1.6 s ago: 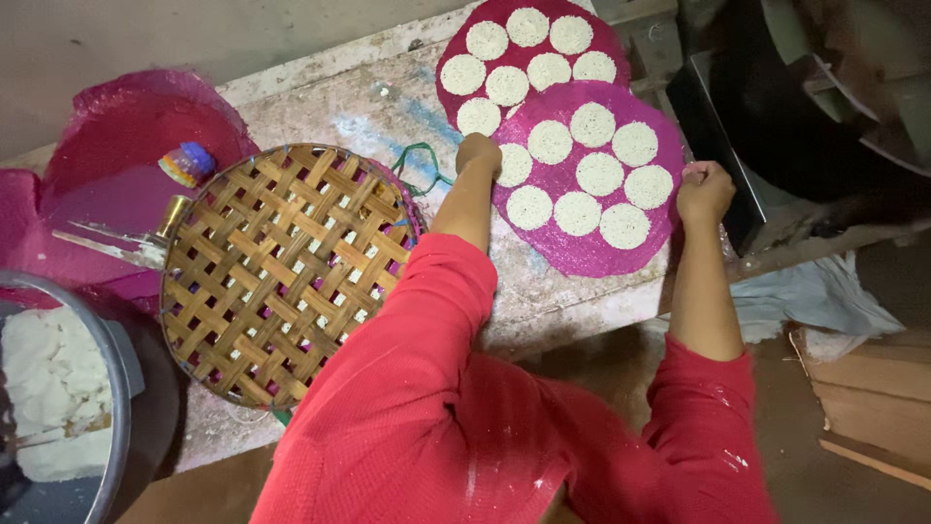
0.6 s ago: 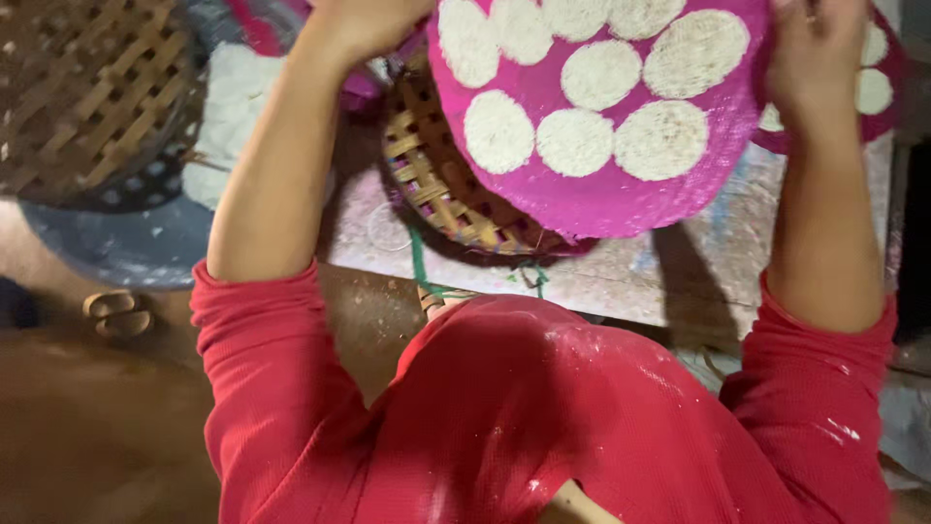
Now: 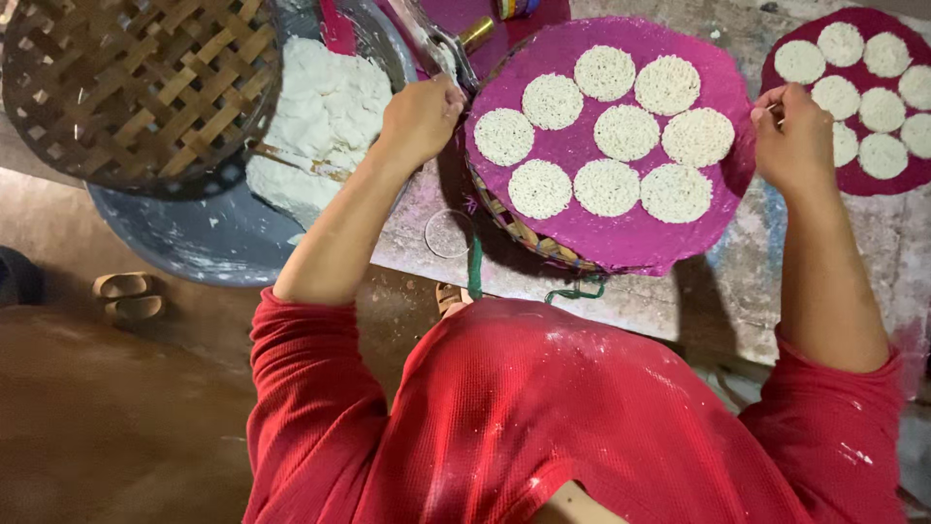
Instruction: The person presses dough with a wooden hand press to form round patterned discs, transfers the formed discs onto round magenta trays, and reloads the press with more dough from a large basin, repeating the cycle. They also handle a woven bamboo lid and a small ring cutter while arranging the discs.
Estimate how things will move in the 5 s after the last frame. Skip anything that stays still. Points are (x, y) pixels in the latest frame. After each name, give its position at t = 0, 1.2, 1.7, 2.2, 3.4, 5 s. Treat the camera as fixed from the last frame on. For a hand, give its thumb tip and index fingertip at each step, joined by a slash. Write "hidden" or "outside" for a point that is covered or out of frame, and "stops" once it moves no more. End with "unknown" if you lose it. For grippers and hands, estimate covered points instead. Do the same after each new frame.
magenta mesh mat with dough discs: (611, 143) (637, 170) (623, 183) stops
small orange cup: (512, 7) (512, 7) (503, 3) outside (565, 109) (620, 292)
small green cup: hidden hidden hidden outside (571, 90) (771, 206)
left hand: (454, 105)/(454, 101) (492, 202)/(503, 205) (475, 196)/(497, 194) (452, 231)/(451, 208) (460, 231)/(471, 214) unknown
right hand: (760, 114)/(765, 113) (782, 174)/(798, 157) (806, 152)/(827, 126) outside (592, 90)/(580, 70) (799, 190)/(809, 167)

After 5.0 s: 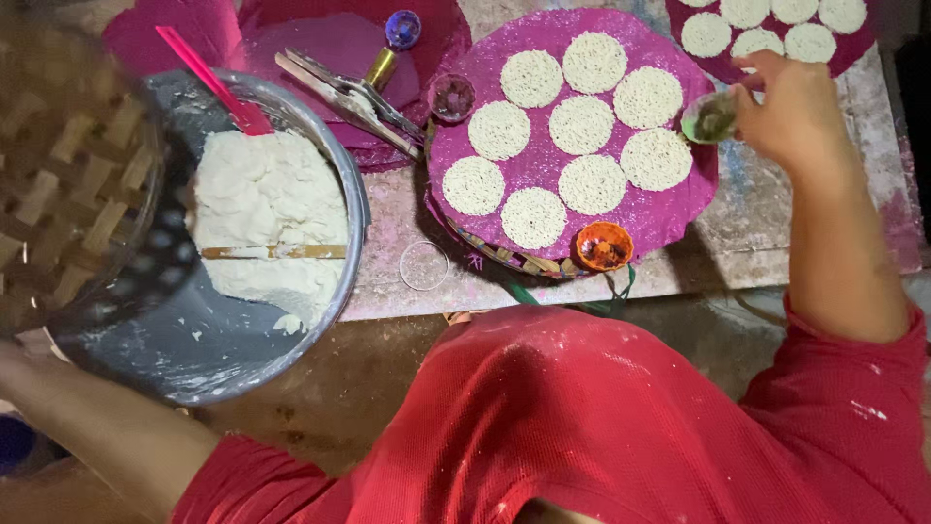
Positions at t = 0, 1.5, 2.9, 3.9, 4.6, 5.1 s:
dark red mesh mat with dough discs: (771, 20) (771, 20) (789, 97) (835, 183) (922, 77) (566, 95)
round woven bamboo tray: hidden (533, 125) (636, 228) stops
right hand: (734, 92)/(735, 67) (695, 116)/(691, 91) (814, 171)/(816, 162) outside outside outside

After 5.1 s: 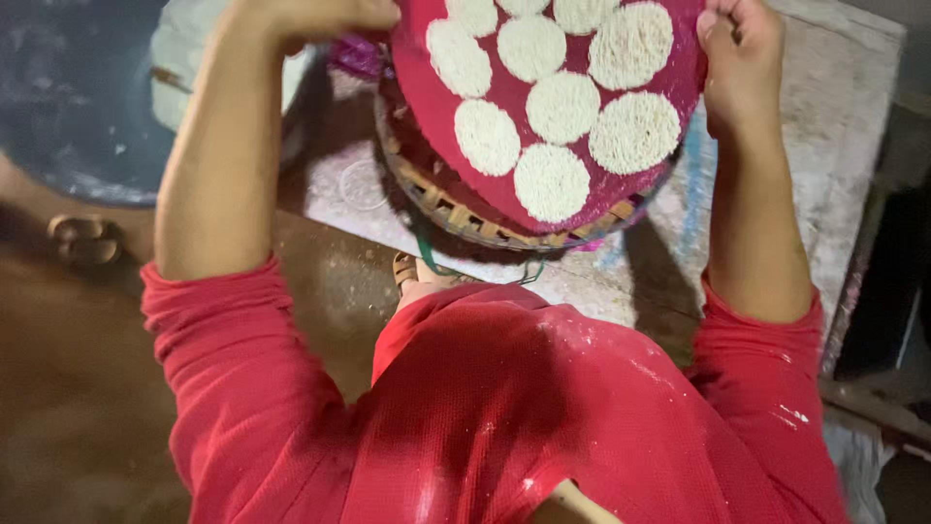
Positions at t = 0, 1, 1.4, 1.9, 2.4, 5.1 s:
dark red mesh mat with dough discs: (550, 90) (526, 100) (526, 100) (526, 100) (526, 100) hidden
green string sling: (428, 255) (375, 230) (284, 190) (250, 191) (254, 163) hidden
left hand: (398, 17)/(403, 0) (378, 246)/(385, 249) (197, 242)/(214, 217) (92, 266)/(138, 222) (87, 242)/(100, 195) unknown
right hand: (707, 21)/(703, 34) (683, 86)/(690, 102) (694, 47)/(689, 54) (722, 63)/(704, 62) outside unknown

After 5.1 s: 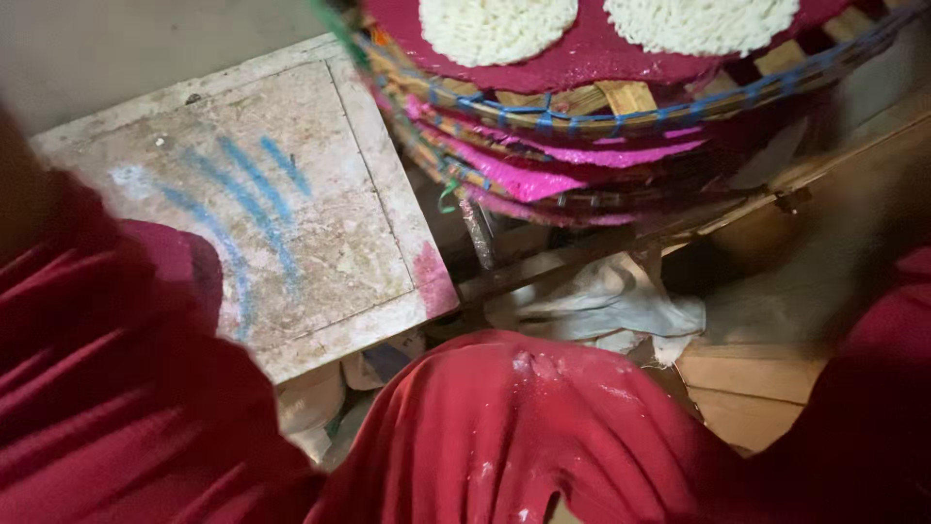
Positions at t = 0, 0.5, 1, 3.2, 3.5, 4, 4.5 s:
green string sling: hidden hidden (387, 22) (382, 86) stops
large metal pot lid: hidden (775, 87) (775, 87) (542, 55) (533, 53) (525, 51) (501, 58)

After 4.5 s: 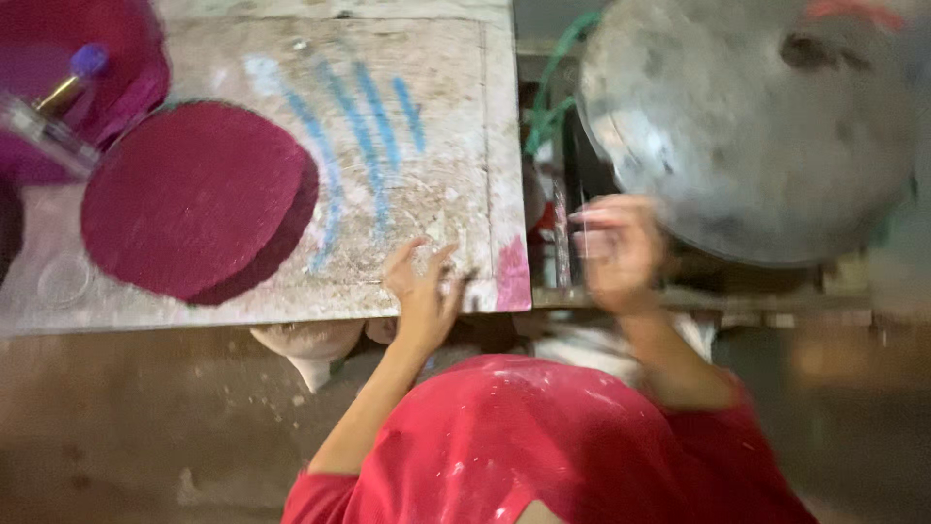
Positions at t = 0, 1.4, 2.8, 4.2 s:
empty round dark magenta tray: (196, 199) (227, 183) (257, 153) (257, 153)
wooden hand press with brass cylinder: (41, 128) (41, 128) (22, 120) outside
small white ring cutter: (63, 279) (63, 279) (90, 286) (156, 175)
left hand: (457, 281)/(453, 247) (180, 244)/(185, 240) (85, 314)/(85, 305) outside
right hand: (587, 232)/(591, 214) (393, 243)/(402, 231) (83, 171)/(83, 131) outside

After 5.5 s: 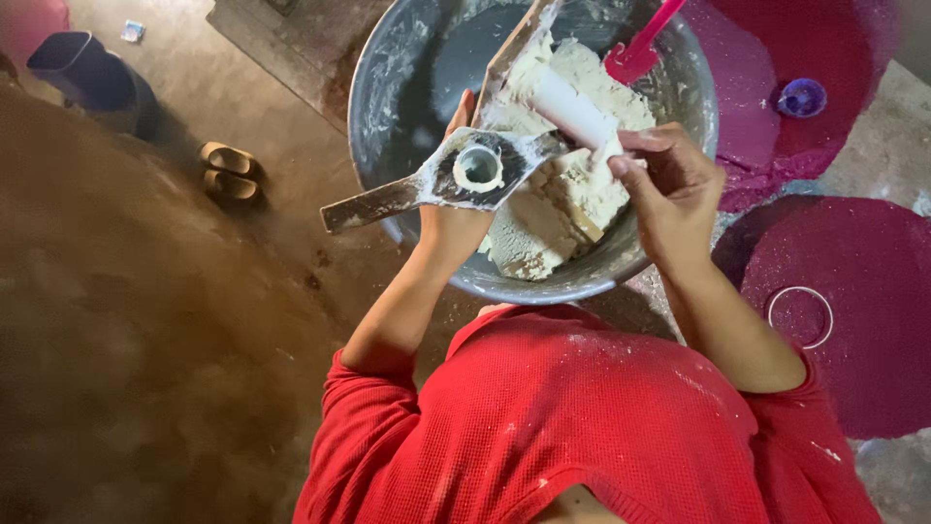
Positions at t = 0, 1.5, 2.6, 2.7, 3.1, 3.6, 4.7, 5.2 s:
wooden hand press with brass cylinder: (480, 166) (420, 192) (422, 164) (453, 166) (507, 162) (492, 152) (445, 103) (484, 114)
flat wooden dough spatula: (570, 207) (569, 153) (568, 204) (576, 173) (539, 161) (554, 137) (520, 133) hidden
left hand: (515, 166)/(482, 105) (454, 182)/(412, 145) (452, 156)/(414, 117) (468, 159)/(451, 123) (541, 189)/(533, 138) (519, 173)/(511, 111) (457, 113)/(398, 43) (498, 169)/(502, 142)
right hand: (610, 166)/(618, 147) (586, 161)/(590, 155) (618, 208)/(600, 200) (640, 185)/(622, 188) (580, 173)/(587, 163) (630, 151)/(610, 141) (538, 150)/(533, 121) (571, 179)/(563, 128)

